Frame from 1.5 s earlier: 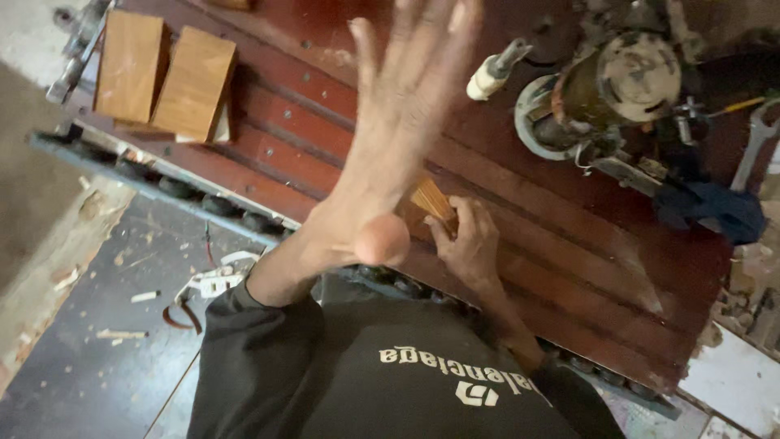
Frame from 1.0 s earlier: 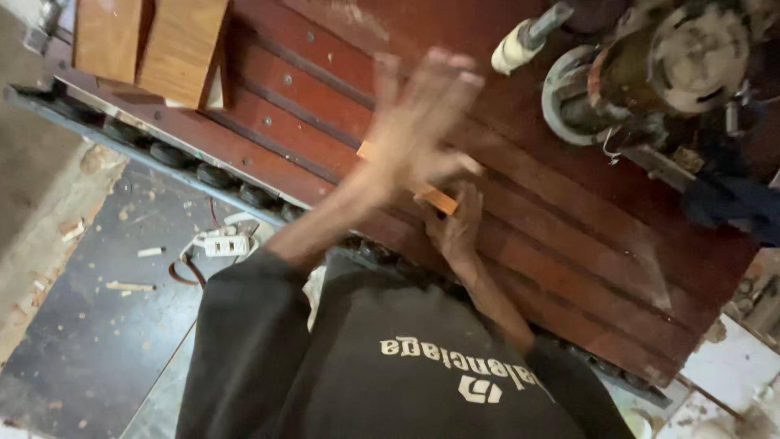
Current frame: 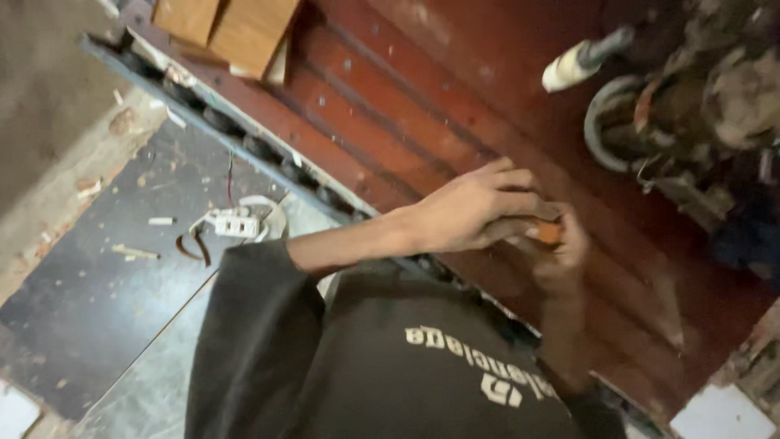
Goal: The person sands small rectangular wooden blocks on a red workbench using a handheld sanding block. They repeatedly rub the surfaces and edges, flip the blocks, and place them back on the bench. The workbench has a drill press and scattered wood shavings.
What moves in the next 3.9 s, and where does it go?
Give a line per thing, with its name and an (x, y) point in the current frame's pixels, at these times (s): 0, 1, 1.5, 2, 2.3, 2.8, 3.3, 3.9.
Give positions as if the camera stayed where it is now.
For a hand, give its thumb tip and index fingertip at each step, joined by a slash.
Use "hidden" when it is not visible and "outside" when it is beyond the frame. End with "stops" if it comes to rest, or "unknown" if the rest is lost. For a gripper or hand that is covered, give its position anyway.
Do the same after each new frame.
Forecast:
small rectangular wooden block: (534, 229) (499, 231) (460, 197) (451, 205) (465, 183) (466, 235) (466, 301) (487, 274)
left hand: (515, 257)/(531, 234) (485, 210)/(475, 211) (582, 244)/(608, 164) (571, 255)/(625, 165) (569, 253)/(603, 187) (659, 278)/(745, 159) (439, 287)/(478, 253) (446, 254)/(451, 261)
right hand: (505, 241)/(523, 214) (514, 256)/(519, 230) (474, 216)/(497, 200) (467, 219)/(489, 198) (481, 213)/(503, 189) (479, 201)/(505, 187) (482, 309)/(485, 276) (497, 282)/(511, 259)

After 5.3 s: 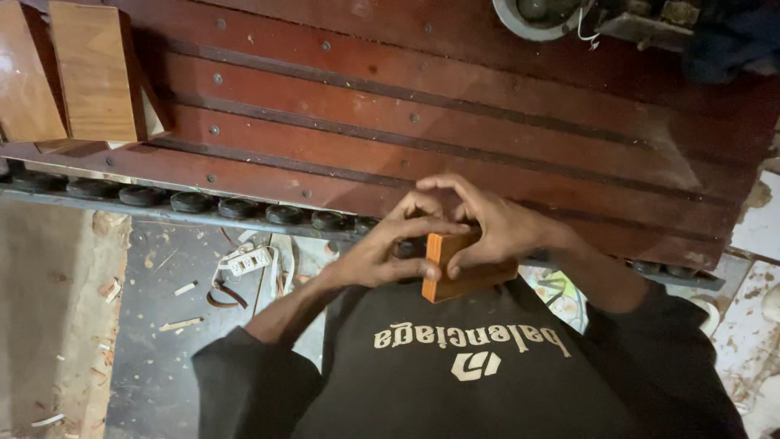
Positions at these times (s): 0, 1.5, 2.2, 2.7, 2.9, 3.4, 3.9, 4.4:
small rectangular wooden block: (466, 266) (444, 246) (466, 216) (449, 211) (456, 225) (452, 233) (390, 113) outside
left hand: (431, 285)/(453, 239) (422, 278)/(434, 210) (423, 274)/(425, 259) (419, 316)/(432, 198) (435, 310)/(410, 164) (439, 166)/(436, 167) (321, 184)/(314, 144) (55, 66)/outside
right hand: (453, 276)/(427, 194) (447, 260)/(446, 148) (477, 217)/(481, 182) (457, 180)/(452, 144) (450, 200)/(443, 148) (447, 203)/(443, 142) (424, 134)/(441, 93) (386, 201)/(384, 191)

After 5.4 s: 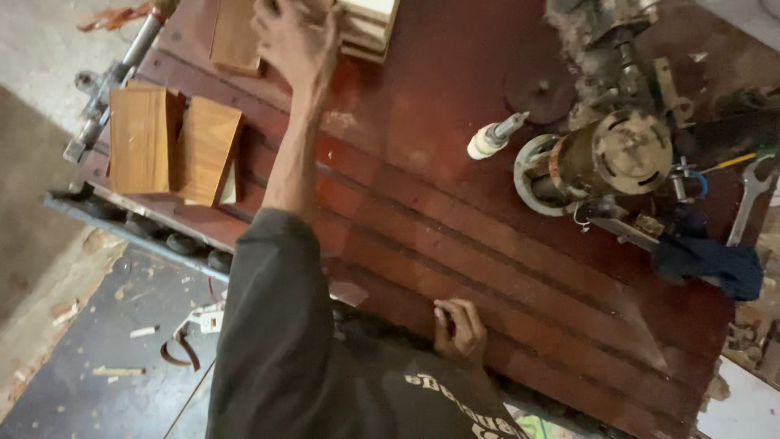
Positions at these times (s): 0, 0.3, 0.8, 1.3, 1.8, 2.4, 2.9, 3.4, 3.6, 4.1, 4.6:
small rectangular wooden block: (314, 12) (330, 74) (486, 266) (408, 195) (486, 254) (464, 257) (431, 324) (447, 287) (449, 264) (489, 222) (505, 235)
left hand: (338, 9)/outside (369, 104)/(302, 50) (513, 398)/(528, 374) (368, 176)/(418, 148) (465, 278)/(472, 215) (453, 239)/(461, 224) outside/(545, 341) (436, 299)/(457, 280) (410, 265)/(415, 232) (464, 232)/(468, 209) (479, 247)/(477, 231)
right hand: (440, 306)/(441, 301) (454, 300)/(459, 260) (512, 248)/(465, 224) (415, 376)/(385, 346) (490, 279)/(517, 216) (453, 283)/(472, 247) (484, 342)/(496, 254) (491, 291)/(492, 239) (433, 295)/(465, 259) (475, 238)/(502, 212) (495, 257)/(520, 232)

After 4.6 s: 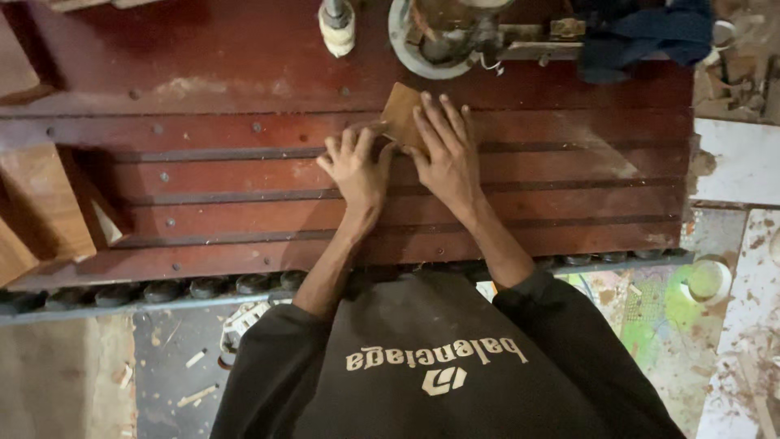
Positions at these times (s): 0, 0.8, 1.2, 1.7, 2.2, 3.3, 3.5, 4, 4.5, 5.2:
small rectangular wooden block: (412, 121) (346, 91) (301, 102) (311, 84) (283, 62) (330, 177) (327, 189) (383, 182) (381, 190) (344, 199)
left hand: (390, 147)/(378, 131) (300, 78)/(295, 49) (261, 78)/(263, 68) (315, 124)/(293, 108) (295, 116)/(271, 90) (362, 171)/(343, 97) (281, 150)/(308, 99) (276, 261)/(273, 184) (360, 150)/(316, 75) (206, 246)/(144, 83)
right hand: (409, 149)/(418, 109) (332, 121)/(331, 100) (293, 127)/(285, 111) (359, 122)/(330, 125) (401, 225)/(393, 227) (354, 206)/(346, 171) (343, 208)/(333, 185) (353, 203)/(357, 182) (362, 206)/(362, 198) (339, 215)/(350, 194)

